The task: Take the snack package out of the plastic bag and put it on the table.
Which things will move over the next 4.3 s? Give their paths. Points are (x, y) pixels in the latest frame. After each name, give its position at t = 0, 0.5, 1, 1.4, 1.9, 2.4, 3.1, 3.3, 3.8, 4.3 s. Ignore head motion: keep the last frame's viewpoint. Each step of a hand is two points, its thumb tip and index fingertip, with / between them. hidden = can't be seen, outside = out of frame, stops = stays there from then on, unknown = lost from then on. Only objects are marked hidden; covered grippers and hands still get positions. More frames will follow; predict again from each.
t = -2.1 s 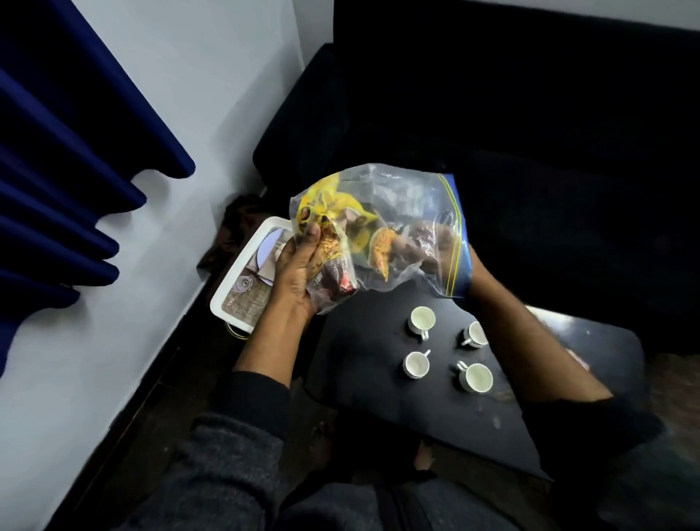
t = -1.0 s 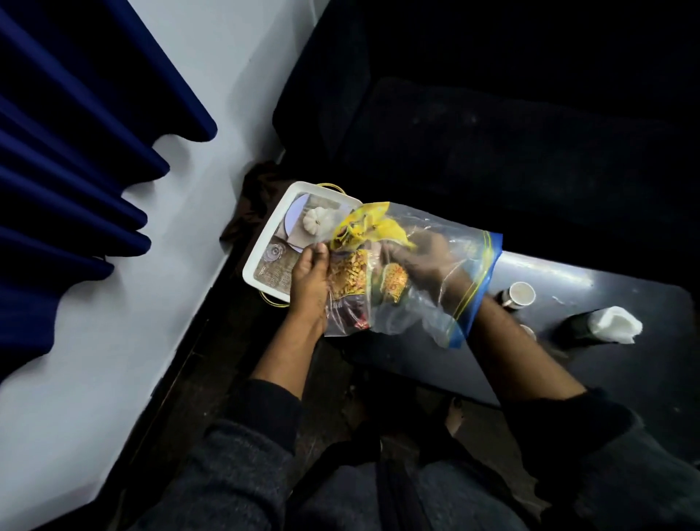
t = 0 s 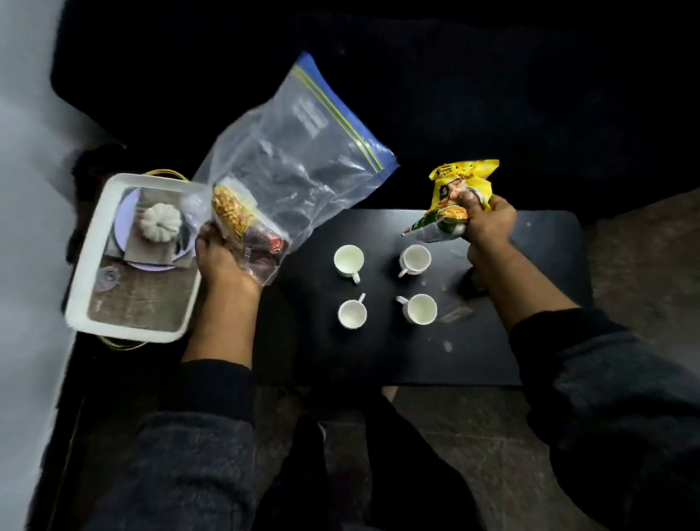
clear zip bag with blue seal: (290, 170) (373, 202) (388, 210) (413, 200) (440, 225) (390, 201) (441, 193) (463, 180) (670, 172) outside
yellow soya chunks packet: (462, 186) (474, 217) (469, 225) (474, 230) (480, 235) stops
green snack packet: (437, 224) (454, 248) (450, 273) (443, 270) stops
maroon Mixture snack packet: (247, 228) (328, 241) (350, 238) (363, 226) (383, 235) (533, 209) (484, 241) stops
left hand: (213, 226)/(235, 212) (308, 228)/(314, 224) (321, 219)/(328, 219) (328, 202)/(339, 201) (346, 193)/(361, 196) (336, 219)/(330, 211) (404, 196)/(394, 184) (423, 187)/(411, 174) (652, 200)/(511, 145) outside
right hand: (465, 192)/(468, 195) (484, 230)/(490, 230) (468, 240)/(480, 234) (492, 194)/(484, 191) (388, 227)/(386, 217) (547, 220)/(547, 221) (498, 244)/(502, 237) (553, 200)/(537, 207) outside outside

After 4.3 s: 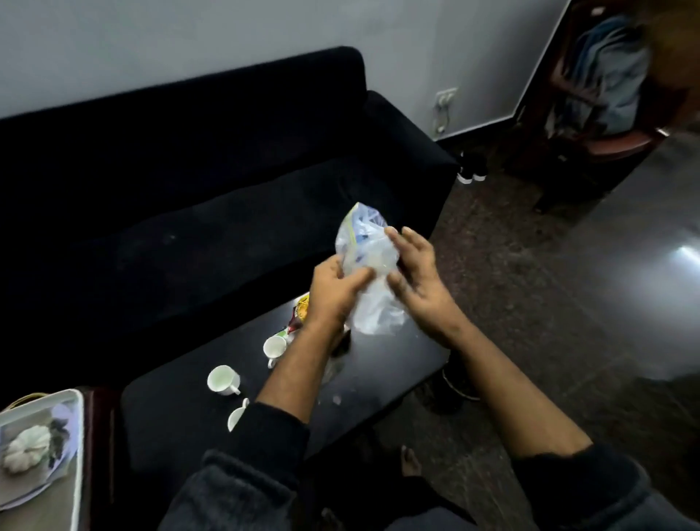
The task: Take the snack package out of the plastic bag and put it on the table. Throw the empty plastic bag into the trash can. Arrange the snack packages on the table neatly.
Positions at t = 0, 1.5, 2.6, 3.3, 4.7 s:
clear zip bag with blue seal: (370, 266) (474, 354) hidden hidden hidden
maroon Mixture snack packet: (301, 311) hidden (301, 315) (293, 310) (203, 341)
left hand: (376, 274)/(373, 269) (472, 353)/(466, 341) (291, 334)/(284, 327) (299, 305)/(288, 311) (215, 348)/(209, 355)
right hand: (383, 275)/(383, 237) (481, 356)/(481, 352) (306, 309)/(309, 299) (292, 300)/(299, 303) (205, 325)/(195, 336)

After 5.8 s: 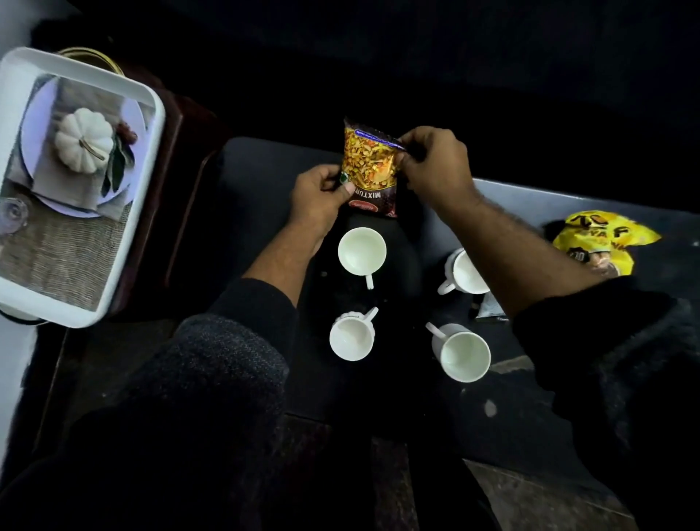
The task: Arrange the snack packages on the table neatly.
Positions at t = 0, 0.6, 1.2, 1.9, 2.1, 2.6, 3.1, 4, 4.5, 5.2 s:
yellow soya chunks packet: (599, 245) (599, 245) (599, 245) (599, 245) (599, 245) (621, 247) (562, 158) (431, 199) stops
green snack packet: (491, 307) (491, 307) (491, 307) (491, 307) (491, 307) (491, 307) (491, 307) (491, 307) (504, 296) (611, 213)
maroon Mixture snack packet: (370, 169) (357, 173) (332, 181) (321, 185) stops
left hand: (350, 189)/(342, 174) (362, 184)/(315, 164) (304, 163)/(276, 144) (419, 159)/(395, 134) (534, 196)/(518, 169) (617, 243)/(592, 221) (559, 137)/(526, 151) (411, 187)/(388, 175) (506, 203)/(503, 179) (579, 186)/(583, 187)
right hand: (401, 153)/(400, 144) (389, 175)/(386, 173) (360, 184)/(359, 160) (474, 178)/(467, 174) (607, 211)/(639, 192) (604, 241)/(654, 229) (586, 156)/(603, 134) (457, 198)/(480, 172) (512, 254)/(532, 242) (655, 160)/(659, 153)

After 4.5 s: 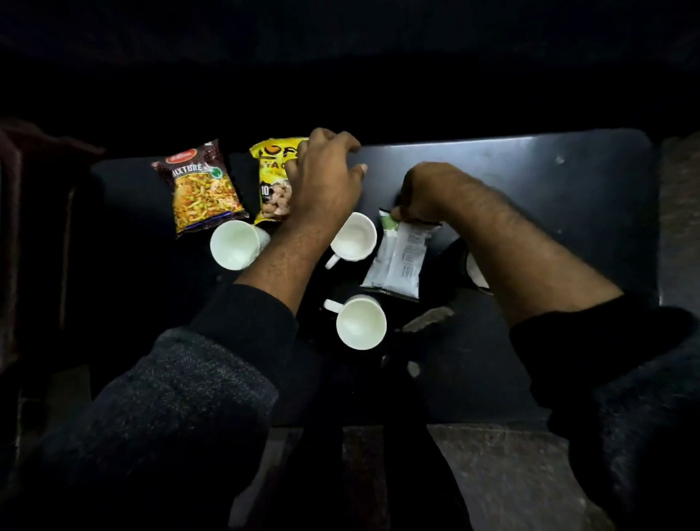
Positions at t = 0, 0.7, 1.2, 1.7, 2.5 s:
yellow soya chunks packet: (280, 178) (280, 178) (280, 178) (280, 178) (312, 175)
green snack packet: (400, 255) (438, 145) (420, 170) (416, 183) (416, 183)
maroon Mixture snack packet: (200, 188) (200, 188) (200, 188) (200, 188) (220, 184)
left hand: (360, 162)/(353, 140) (416, 128)/(427, 130) (420, 152)/(404, 179) (377, 130)/(368, 149) (202, 201)/(204, 173)
right hand: (391, 212)/(412, 196) (443, 82)/(440, 74) (431, 164)/(443, 137) (441, 153)/(448, 115) (316, 213)/(281, 156)

